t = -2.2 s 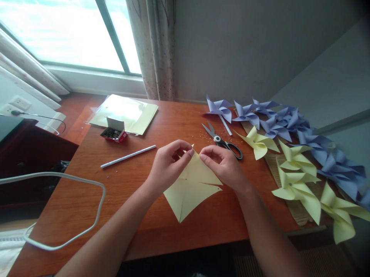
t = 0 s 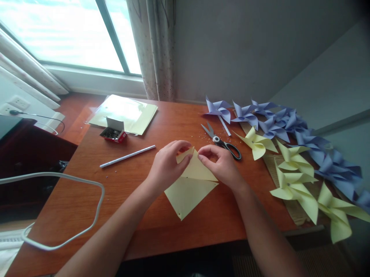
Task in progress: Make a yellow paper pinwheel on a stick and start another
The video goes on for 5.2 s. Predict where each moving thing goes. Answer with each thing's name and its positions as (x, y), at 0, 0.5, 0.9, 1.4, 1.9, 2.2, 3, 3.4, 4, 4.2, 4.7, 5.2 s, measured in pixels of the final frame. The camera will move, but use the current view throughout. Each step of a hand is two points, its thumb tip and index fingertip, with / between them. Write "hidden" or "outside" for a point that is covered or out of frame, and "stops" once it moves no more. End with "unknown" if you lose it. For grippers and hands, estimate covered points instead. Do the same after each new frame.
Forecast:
left hand: (191, 155)/(191, 151) (197, 157)/(196, 158) (198, 159)/(198, 162) (200, 157)/(198, 161) (199, 157)/(197, 163) (198, 154)/(196, 160) (200, 156)/(198, 162) (200, 157)/(198, 162) (201, 157)/(198, 163) stops

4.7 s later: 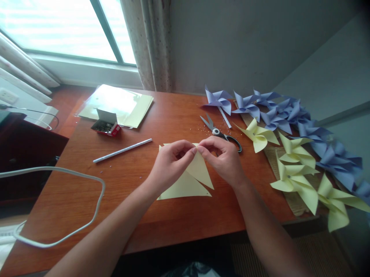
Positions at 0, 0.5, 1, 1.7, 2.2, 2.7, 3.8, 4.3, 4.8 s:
yellow paper square with diagonal cuts: (186, 173) (187, 172) (187, 172) (187, 176) (187, 176) (187, 177) (188, 173) (186, 170) (188, 162)
left hand: (200, 151)/(198, 156) (200, 152)/(198, 157) (199, 153)/(197, 157) (192, 152)/(194, 155) (194, 152)/(195, 155) (192, 153)/(194, 156) (193, 149)/(192, 151) (191, 145)/(189, 147) (187, 144)/(187, 146)

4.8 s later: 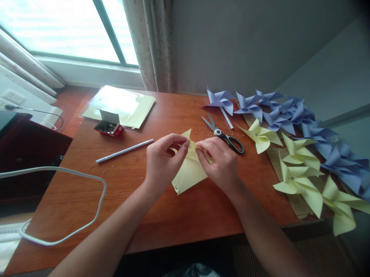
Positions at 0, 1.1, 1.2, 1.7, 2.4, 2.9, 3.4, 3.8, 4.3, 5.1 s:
yellow paper square with diagonal cuts: (189, 163) (191, 170) (191, 170) (193, 170) (195, 169) stops
left hand: (189, 145)/(189, 146) (193, 148)/(192, 149) (193, 149)/(192, 149) (192, 149)/(192, 151) (193, 149)/(193, 151) stops

